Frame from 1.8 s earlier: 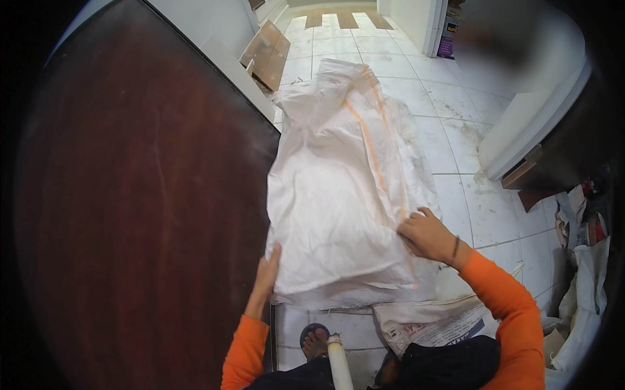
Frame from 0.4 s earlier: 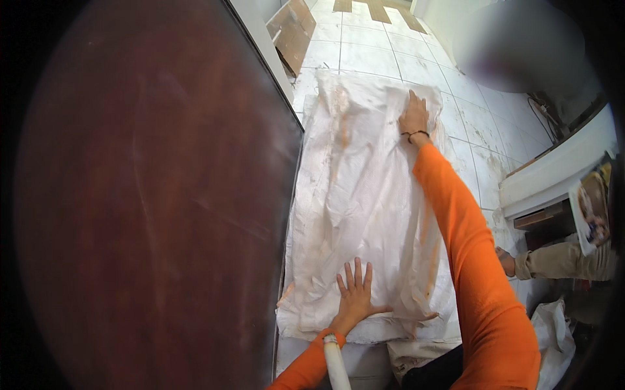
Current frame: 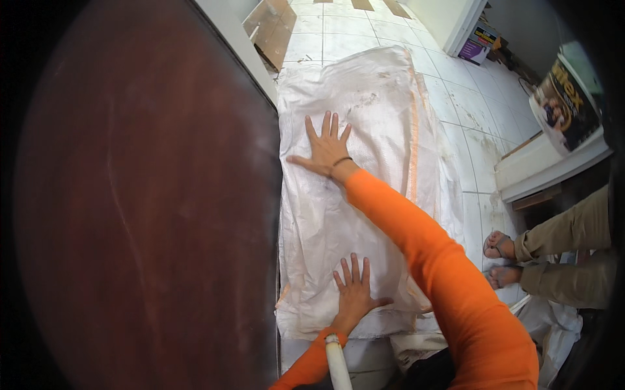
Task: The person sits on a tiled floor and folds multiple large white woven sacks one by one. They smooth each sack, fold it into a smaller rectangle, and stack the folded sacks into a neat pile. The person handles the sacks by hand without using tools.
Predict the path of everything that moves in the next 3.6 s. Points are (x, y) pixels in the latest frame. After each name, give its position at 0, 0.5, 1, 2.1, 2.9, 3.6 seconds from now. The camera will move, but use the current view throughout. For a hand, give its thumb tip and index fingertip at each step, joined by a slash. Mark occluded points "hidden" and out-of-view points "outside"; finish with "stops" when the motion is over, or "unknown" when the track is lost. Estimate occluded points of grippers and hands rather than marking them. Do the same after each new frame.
white woven sack with orange stripe: (352, 195) (337, 197) (355, 211) (421, 322) stops
white woven sack with orange stripe: (552, 331) (552, 331) (552, 331) (562, 347) (594, 281) (470, 129)
left hand: (391, 302)/(362, 259) (386, 296)/(363, 261) (322, 263)/(303, 241) (322, 315)/(314, 285) unknown
right hand: (294, 161)/(311, 121) (357, 208)/(357, 169) (393, 238)/(402, 206) (538, 351)/(547, 343) unknown

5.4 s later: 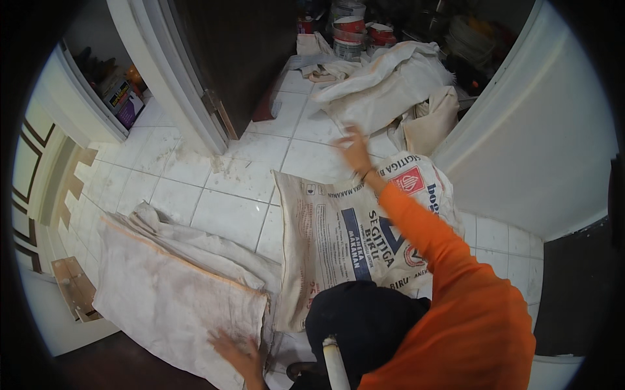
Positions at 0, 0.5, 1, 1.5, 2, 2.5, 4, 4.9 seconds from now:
white woven sack with orange stripe: (386, 86) (386, 86) (382, 92) (353, 95) (111, 206) (111, 296) (174, 317) (177, 303)
left hand: (248, 342)/(220, 335) (214, 375)/(202, 361) (221, 359)/(210, 342) (231, 354)/(217, 338) (207, 291)/(153, 289) (146, 342)/(149, 345) (158, 360)/(167, 359) (134, 301)/(145, 307)
right hand: (315, 163)/(319, 149) (400, 88)/(400, 97) (405, 94)/(414, 107) (377, 60)/(376, 57) (98, 96)/(98, 108) (124, 279)/(121, 259) (148, 274)/(149, 254) (130, 260)/(140, 250)

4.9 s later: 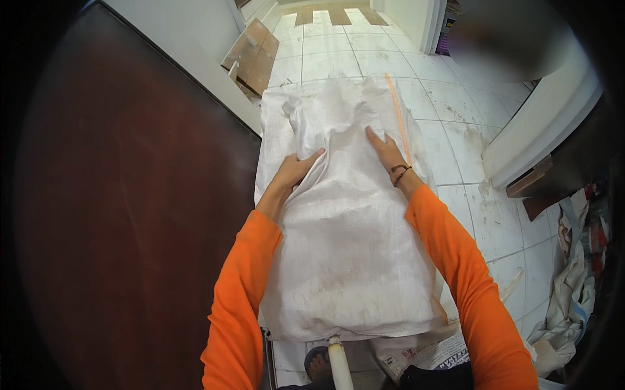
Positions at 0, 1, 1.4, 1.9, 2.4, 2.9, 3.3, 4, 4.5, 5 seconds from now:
white woven sack with orange stripe: (347, 210) (349, 195) (358, 219) (358, 219) (358, 219) (358, 219) hidden hidden hidden hidden
printed Segitiga Biru flour sack: (430, 351) (430, 351) (430, 351) (430, 351) (458, 363) (396, 178) (329, 198) (347, 196) stops
white SDA sack with blue stripe: (571, 307) (571, 307) (571, 307) (571, 307) (571, 307) (571, 307) (571, 307) (571, 307) (571, 307) (587, 293)
left hand: (317, 148)/(309, 160) (315, 214)/(293, 182) (340, 286)/(340, 255) (435, 337)/(454, 311) (449, 363)/(473, 349) (305, 279)/(294, 259) (339, 301)/(326, 294) (309, 273)/(301, 258) (326, 307)/(325, 293) (295, 292)/(299, 276)
right hand: (368, 128)/(375, 133) (358, 185)/(365, 153) (444, 202)/(447, 180) (513, 311)/(520, 300) (488, 376)/(506, 378) (531, 65)/(543, 36) (361, 276)/(349, 241) (418, 332)/(421, 310) (566, 311)/(578, 312) (590, 292)/(592, 291)

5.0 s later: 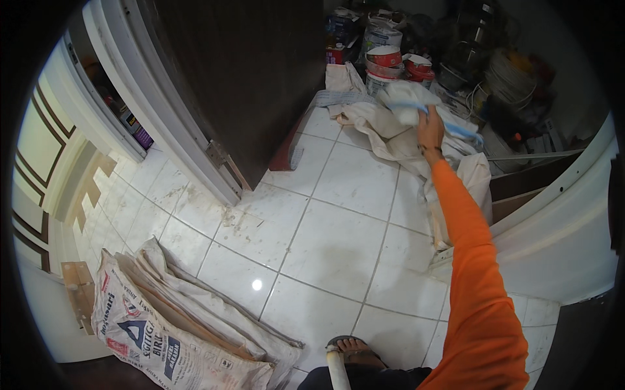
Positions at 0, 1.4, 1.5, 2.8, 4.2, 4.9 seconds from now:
white SDA sack with blue stripe: (425, 109) (194, 327) (190, 327) (129, 333) (152, 355) (152, 355)
pale pink woven sack: (469, 190) (469, 190) (469, 190) (469, 190) (449, 197) (261, 326)
left hand: outside (164, 361)/(169, 354) (143, 363)/(147, 351) (140, 379)/(142, 375) (236, 366)/(211, 352) (232, 319)/(236, 309)
right hand: (419, 111)/(422, 105) (270, 300)/(265, 301) (281, 285)/(273, 285) (155, 314)/(163, 322) (443, 165)/(476, 161) (308, 362)/(288, 356)

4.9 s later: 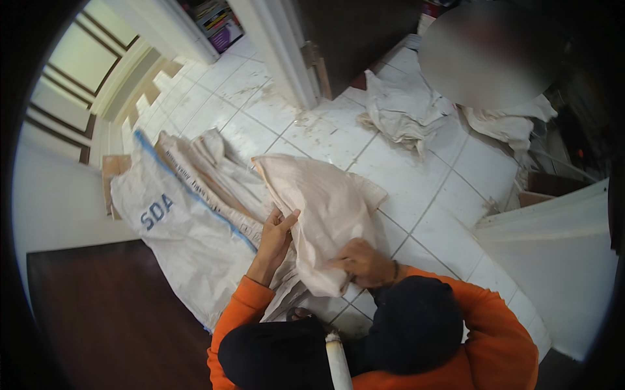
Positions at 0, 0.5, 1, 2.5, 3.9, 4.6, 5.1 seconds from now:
pale pink woven sack: (322, 214) (232, 204) (159, 188) (171, 231) (178, 235) (192, 233) (211, 235)
left hand: (288, 207)/(292, 201) (188, 167)/(204, 158) (103, 133)/(102, 128) (147, 254)/(143, 241) (123, 242)/(117, 245) (190, 180)/(165, 175) (193, 187)/(182, 181)
right hand: (346, 274)/(331, 260) (319, 167)/(329, 119) (331, 166)/(322, 142) (245, 193)/(247, 169) (248, 220)/(248, 200) (282, 270)/(266, 237) (380, 167)/(380, 146)

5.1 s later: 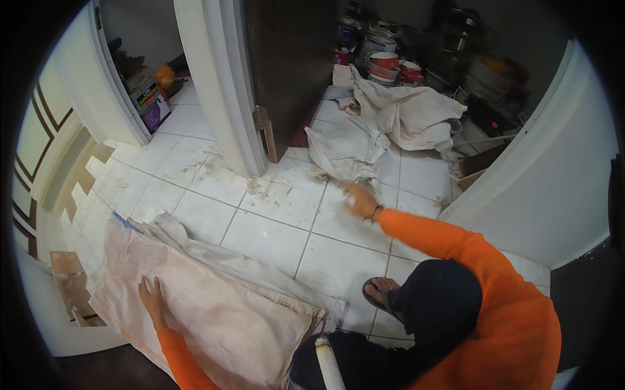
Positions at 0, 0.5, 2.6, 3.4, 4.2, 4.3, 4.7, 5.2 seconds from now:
white sack with black handwriting: (347, 148) (314, 172) (37, 227) hidden (179, 341) (176, 343) (177, 332) (183, 309)
left hand: (153, 282)/(139, 278) (203, 241)/(194, 214) unknown
right hand: (335, 209)/(329, 191) (320, 152)/(312, 149) unknown

